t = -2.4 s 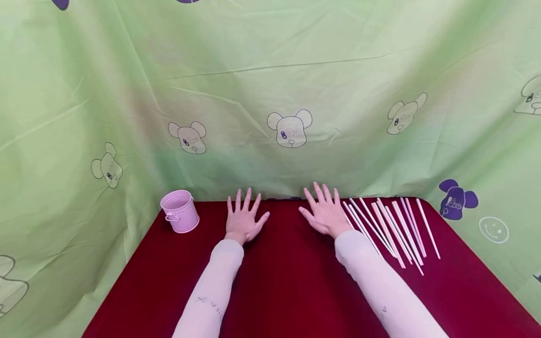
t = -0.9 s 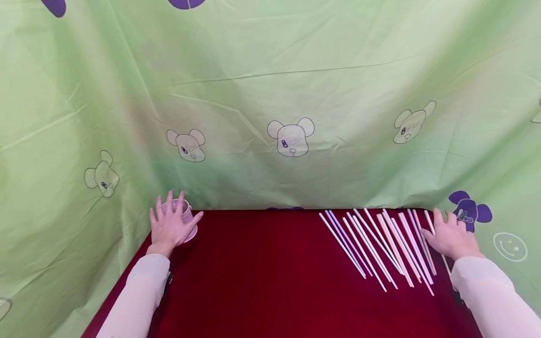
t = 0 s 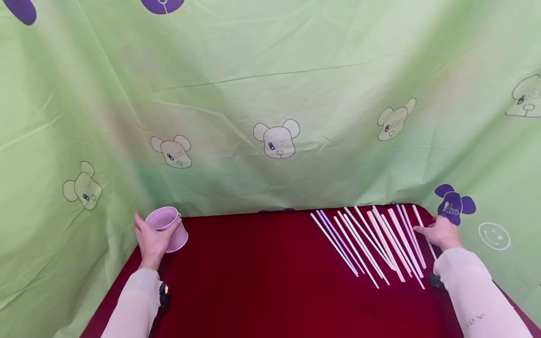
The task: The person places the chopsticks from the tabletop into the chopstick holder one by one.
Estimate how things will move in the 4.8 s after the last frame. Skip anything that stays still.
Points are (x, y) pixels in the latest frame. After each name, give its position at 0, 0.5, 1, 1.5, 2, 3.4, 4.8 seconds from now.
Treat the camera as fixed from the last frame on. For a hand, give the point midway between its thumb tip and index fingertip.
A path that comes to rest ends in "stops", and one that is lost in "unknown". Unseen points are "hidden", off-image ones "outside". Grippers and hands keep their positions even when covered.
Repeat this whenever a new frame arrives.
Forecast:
small pink bucket: (167, 229) (167, 230) (173, 227) (205, 224) (253, 235) (296, 255) (297, 256)
pale green chopstick: (426, 235) (420, 237) (418, 232) (408, 219) (384, 209) (311, 212) (305, 226)
left hand: (160, 217) (166, 220) (171, 217) (207, 215) (258, 225) (300, 244) (294, 249)
right hand: (433, 227) (430, 232) (427, 228) (418, 215) (394, 203) (318, 209) (310, 230)

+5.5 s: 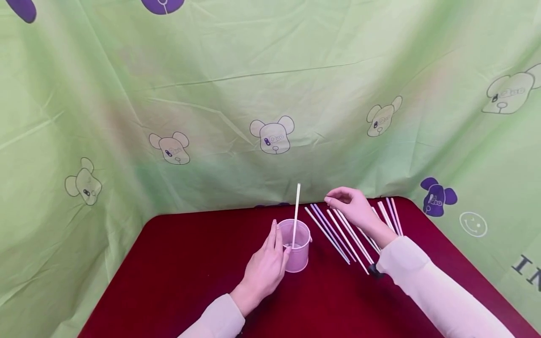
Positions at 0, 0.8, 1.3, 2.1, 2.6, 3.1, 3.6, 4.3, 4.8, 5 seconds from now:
pink chopstick: (400, 226) (400, 226) (400, 226) (400, 225) (401, 227) (387, 213) (367, 198) (332, 183) (314, 191) (308, 200)
right hand: (333, 199) (381, 197) (405, 210) (410, 220) (408, 221) (396, 209) (376, 193) (339, 179) (320, 189) (315, 198)

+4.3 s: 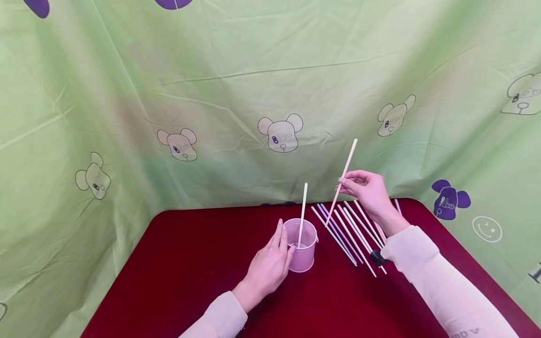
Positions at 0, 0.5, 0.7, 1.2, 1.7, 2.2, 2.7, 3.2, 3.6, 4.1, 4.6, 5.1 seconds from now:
pink chopstick: (341, 183) (322, 191) (315, 200) (309, 209) (306, 213) stops
right hand: (348, 179) (328, 189) (322, 198) (314, 209) (310, 216) (309, 221) (314, 214) (356, 194) (391, 195) (412, 206) (418, 218) (416, 222)

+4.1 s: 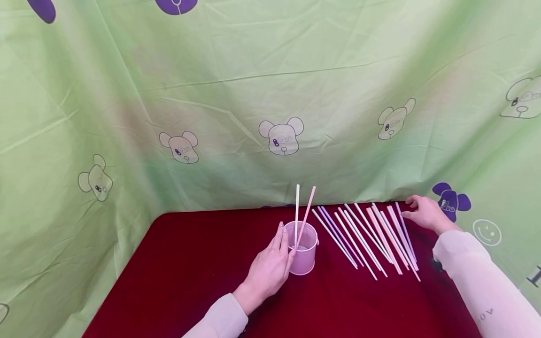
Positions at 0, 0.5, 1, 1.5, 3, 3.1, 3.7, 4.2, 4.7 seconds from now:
purple chopstick: (407, 233) (407, 233) (407, 232) (409, 234) (382, 206) (378, 201) (345, 189) (325, 195) (312, 209)
right hand: (412, 209) (418, 221) (416, 225) (417, 228) (389, 203) (384, 199) (352, 187) (330, 195) (317, 209)

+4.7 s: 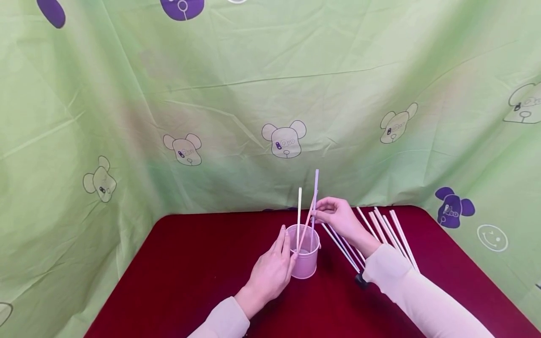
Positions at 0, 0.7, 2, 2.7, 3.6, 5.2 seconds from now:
purple chopstick: (314, 211) (306, 216) (303, 220) stops
right hand: (319, 212) (311, 222) (347, 201) (398, 211) (411, 230) unknown

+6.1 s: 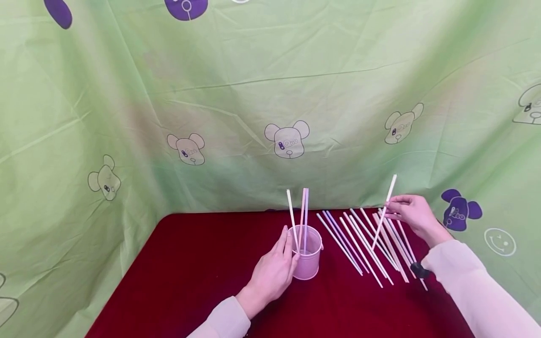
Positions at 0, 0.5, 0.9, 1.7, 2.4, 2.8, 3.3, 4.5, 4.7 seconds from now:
white chopstick: (384, 212) (362, 195) (340, 192) (312, 217) (308, 221) stops
right hand: (394, 205) (372, 188) (350, 184) (318, 217) (312, 223) (313, 225) (331, 216) (405, 220) (411, 226)

